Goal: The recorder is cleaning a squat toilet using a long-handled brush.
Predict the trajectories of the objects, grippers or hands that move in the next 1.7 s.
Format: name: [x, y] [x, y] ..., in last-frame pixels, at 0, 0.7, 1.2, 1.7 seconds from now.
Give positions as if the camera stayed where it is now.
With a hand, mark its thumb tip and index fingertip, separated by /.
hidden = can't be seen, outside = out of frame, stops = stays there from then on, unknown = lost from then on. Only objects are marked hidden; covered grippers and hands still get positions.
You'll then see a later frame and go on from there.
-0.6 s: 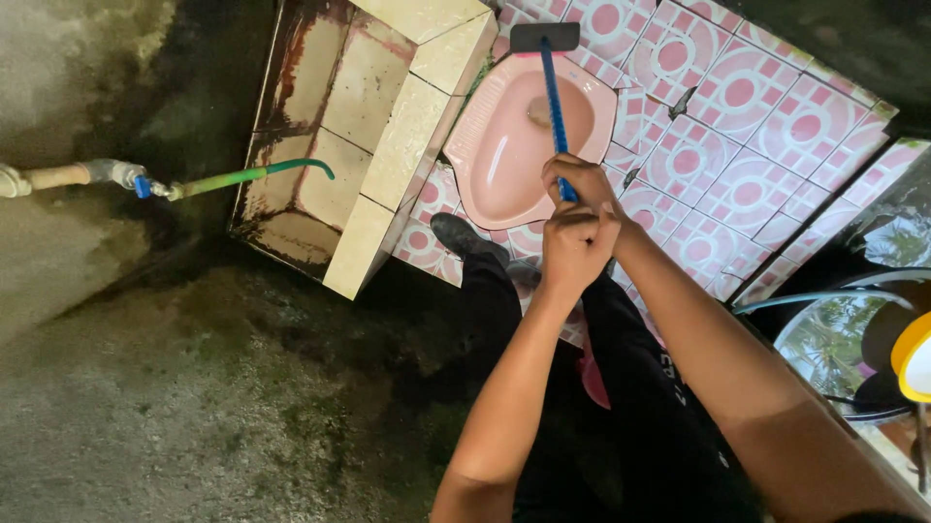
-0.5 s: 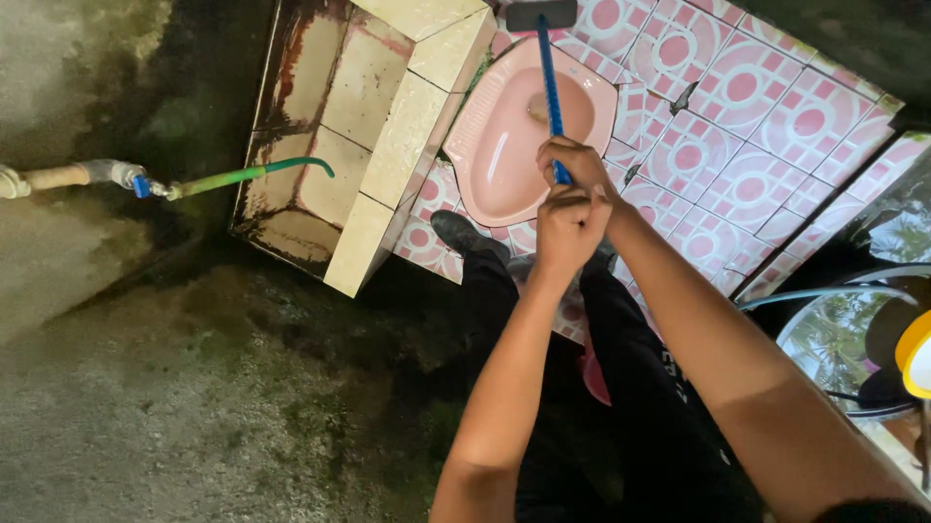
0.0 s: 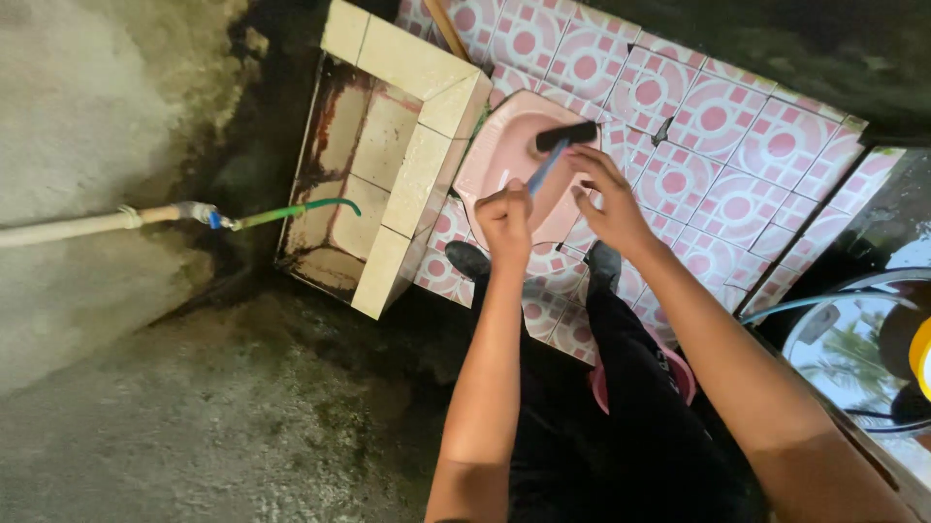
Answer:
long-handled blue scrub brush with black head: [544, 167] [617, 385] [596, 435] [513, 416]
left hand: [518, 183]/[517, 216] [474, 314]/[499, 389] [388, 459]/[447, 484] [369, 360]/[401, 410]
right hand: [576, 190]/[567, 157] outside outside outside

